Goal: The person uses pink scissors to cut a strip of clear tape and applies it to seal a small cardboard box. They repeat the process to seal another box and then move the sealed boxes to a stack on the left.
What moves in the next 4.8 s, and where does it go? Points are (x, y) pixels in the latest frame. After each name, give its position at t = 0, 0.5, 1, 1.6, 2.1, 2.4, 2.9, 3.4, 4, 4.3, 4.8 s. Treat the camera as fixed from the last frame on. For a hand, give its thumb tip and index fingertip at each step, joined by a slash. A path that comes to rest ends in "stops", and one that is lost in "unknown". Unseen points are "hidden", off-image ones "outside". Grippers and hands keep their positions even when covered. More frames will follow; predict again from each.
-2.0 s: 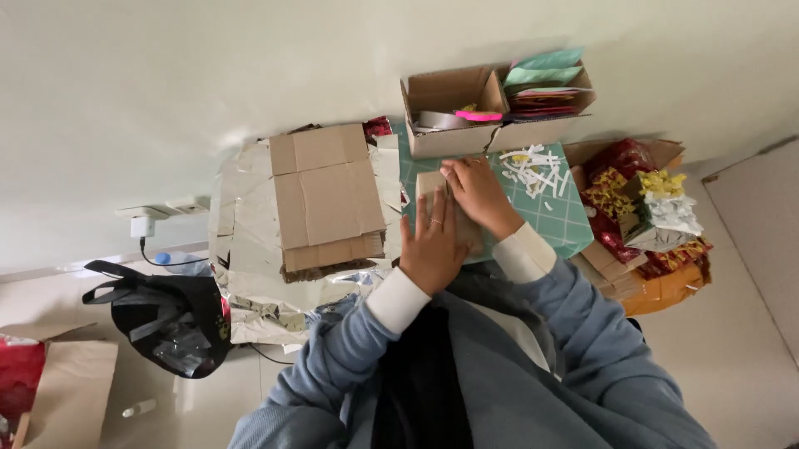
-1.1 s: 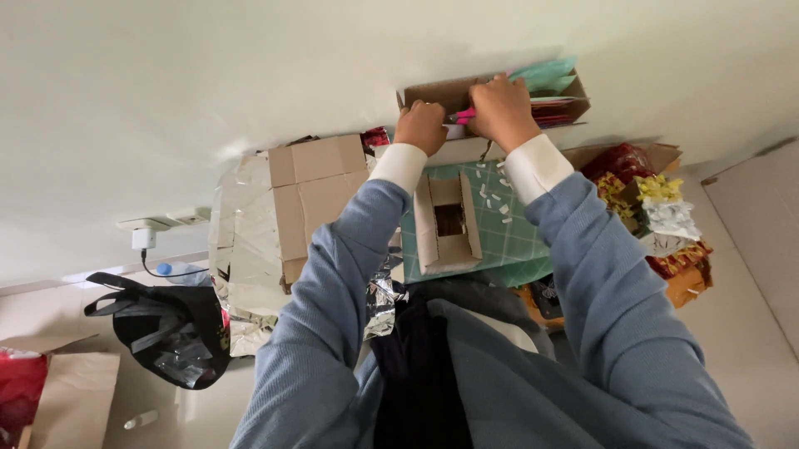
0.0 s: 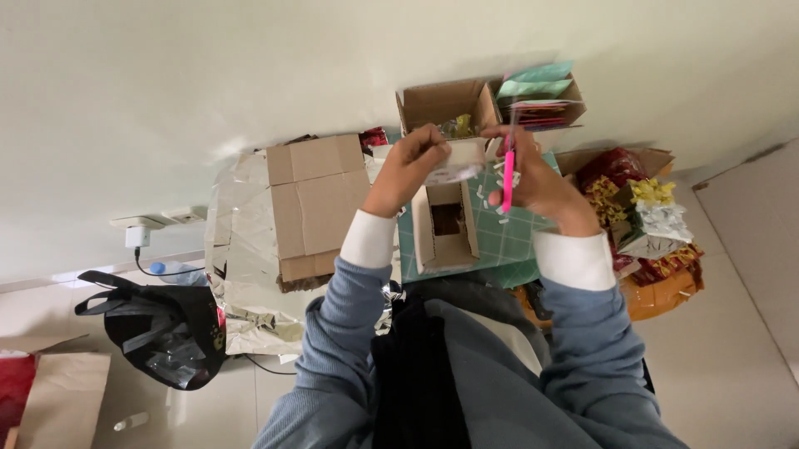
pink-handled scissors: (509, 156) (539, 196) (523, 189) (524, 224) (488, 249) (484, 250) (504, 242) (516, 219) (505, 203) (514, 203) (520, 211)
roll of clear tape: (456, 161) (466, 197) (454, 213) (454, 195) (448, 205) (449, 205) (453, 204) (454, 209) (457, 212) (458, 214) (462, 219)
left hand: (446, 149)/(449, 155) (438, 186)/(446, 189) (443, 206)/(450, 199) (461, 198)/(442, 157) (447, 224)/(461, 168) (449, 223)/(463, 170) (451, 238)/(458, 164) (465, 244)/(460, 177) (470, 243)/(464, 181) (475, 243)/(465, 181) (484, 242)/(469, 187)
right hand: (484, 201)/(488, 128) (478, 214)/(511, 188) (481, 226)/(486, 197) (462, 227)/(495, 208) (435, 244)/(461, 231) (430, 247)/(456, 233) (444, 239)/(475, 222) (455, 235)/(485, 208) (477, 203)/(487, 198) (474, 204)/(496, 193) (483, 201)/(501, 198)

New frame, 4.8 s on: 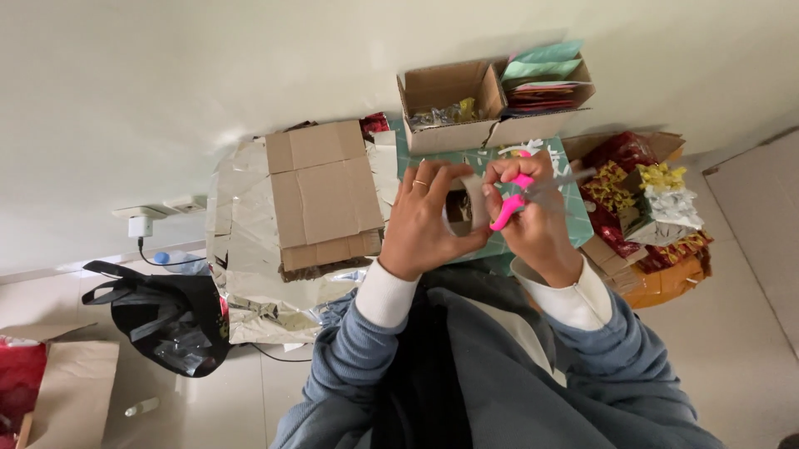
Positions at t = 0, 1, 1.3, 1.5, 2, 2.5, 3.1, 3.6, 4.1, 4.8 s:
pink-handled scissors: (524, 196) (528, 198) (562, 198) (584, 211) (579, 172) (538, 204) (525, 264) stops
roll of clear tape: (464, 205) (479, 208) (482, 227) (483, 242) (469, 251) (468, 267) (451, 272) (451, 275) (451, 279) (457, 249)
left hand: (486, 228)/(471, 171) (501, 229)/(481, 175) (503, 219)/(478, 190) (503, 208)/(480, 205) (495, 256)/(505, 199) (490, 287)/(500, 219) (470, 280)/(490, 215) (471, 283)/(494, 220) (472, 287)/(497, 225) (472, 267)/(462, 167)
right hand: (486, 185)/(505, 182) (489, 181)/(521, 184) (503, 172)/(542, 180) (519, 175)/(566, 186) (495, 190)/(544, 171) (542, 250)/(511, 224) (541, 308)/(518, 293) (546, 286)/(525, 291) (544, 292)/(533, 297) (530, 312)/(516, 295)

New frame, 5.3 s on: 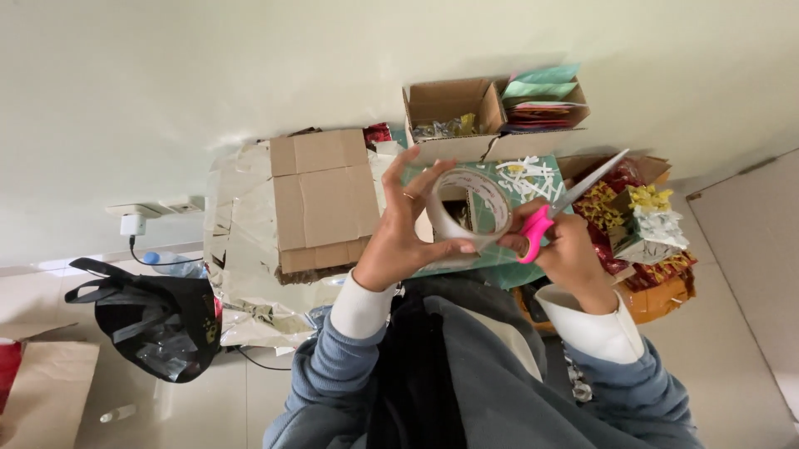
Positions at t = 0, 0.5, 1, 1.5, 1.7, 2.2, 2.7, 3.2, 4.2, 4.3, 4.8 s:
pink-handled scissors: (551, 212) (504, 155) (487, 118) (476, 123) (476, 123) (476, 131) (474, 133) (477, 125) stops
roll of clear tape: (469, 207) (463, 162) (455, 119) (453, 125) (456, 126) (457, 128) (457, 131) (440, 125) stops
strip of clear tape: hidden hidden hidden hidden hidden hidden hidden (465, 117) (449, 164) (450, 165) hidden
left hand: (478, 251)/(416, 149) (485, 194)/(423, 116) (478, 129)/(423, 83) (469, 130)/(424, 79) (470, 131)/(429, 81) (470, 135)/(436, 89) (467, 138)/(441, 94) (478, 169)/(478, 111) (444, 214)/(428, 174) (450, 218)/(433, 178) (457, 225)/(444, 188)
right hand: (500, 244)/(506, 222) (509, 192)/(524, 171) (509, 127)/(512, 130) (495, 121)/(494, 125) (496, 119)/(491, 121) (489, 124)/(489, 121) (490, 125)/(469, 126) (491, 119)/(467, 101) (479, 196)/(490, 151) (474, 203)/(495, 147) (457, 219)/(481, 160)

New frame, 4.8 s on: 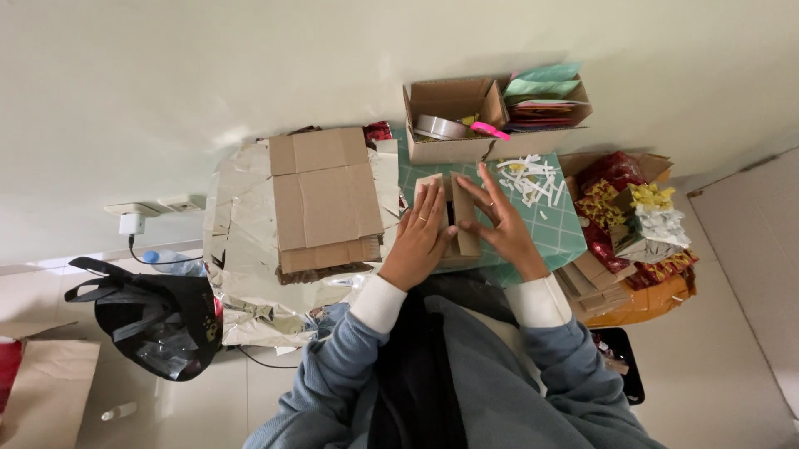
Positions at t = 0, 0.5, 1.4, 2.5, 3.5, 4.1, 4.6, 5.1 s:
left hand: (457, 227)/(444, 190) (458, 230)/(449, 193) (462, 238)/(447, 196) (457, 225)/(450, 176) (452, 223)/(462, 202) stops
right hand: (457, 222)/(481, 162) (454, 230)/(478, 166) (454, 228)/(473, 165) (453, 260)/(480, 211) (452, 261)/(508, 203) (466, 255)/(504, 205) (460, 262)/(496, 204) (477, 267)/(475, 250)

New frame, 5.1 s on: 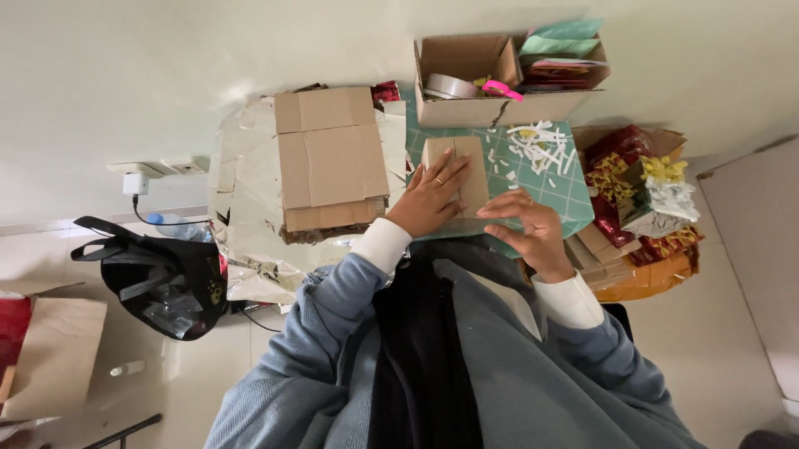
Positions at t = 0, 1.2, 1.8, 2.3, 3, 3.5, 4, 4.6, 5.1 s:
right hand: (482, 227)/(482, 210) (471, 216)/(470, 210) (469, 216)/(469, 210) (466, 219)/(468, 211) (463, 220)/(468, 207) (465, 221)/(471, 206) (465, 219)/(508, 180) (455, 223)/(497, 183) (447, 236)/(490, 188)

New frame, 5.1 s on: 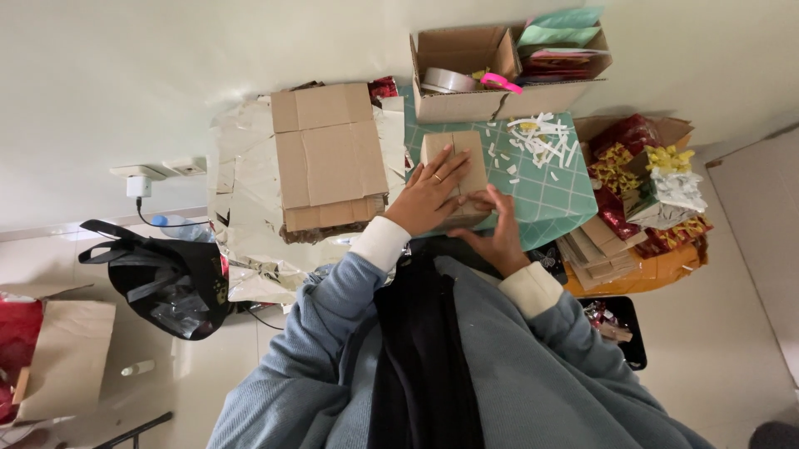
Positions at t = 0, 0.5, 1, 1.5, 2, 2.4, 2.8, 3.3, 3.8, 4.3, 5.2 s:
left hand: (465, 201)/(473, 164) (464, 201)/(473, 164) (462, 197)/(472, 163) (452, 201)/(470, 161) (456, 224)/(470, 160) (453, 224)/(470, 161) (453, 225)/(470, 160) (464, 223)/(470, 159) (464, 217)/(470, 158) (457, 198)/(470, 160) (462, 192)/(435, 145)
right hand: (447, 233)/(489, 183) (452, 230)/(490, 180) (456, 214)/(495, 168) (457, 209)/(499, 163) (456, 206)/(502, 159) (454, 199)/(504, 153) (456, 191)/(501, 148) (464, 191)/(488, 146) (458, 202)/(494, 149) (469, 182)/(477, 146) (460, 207)/(467, 158)

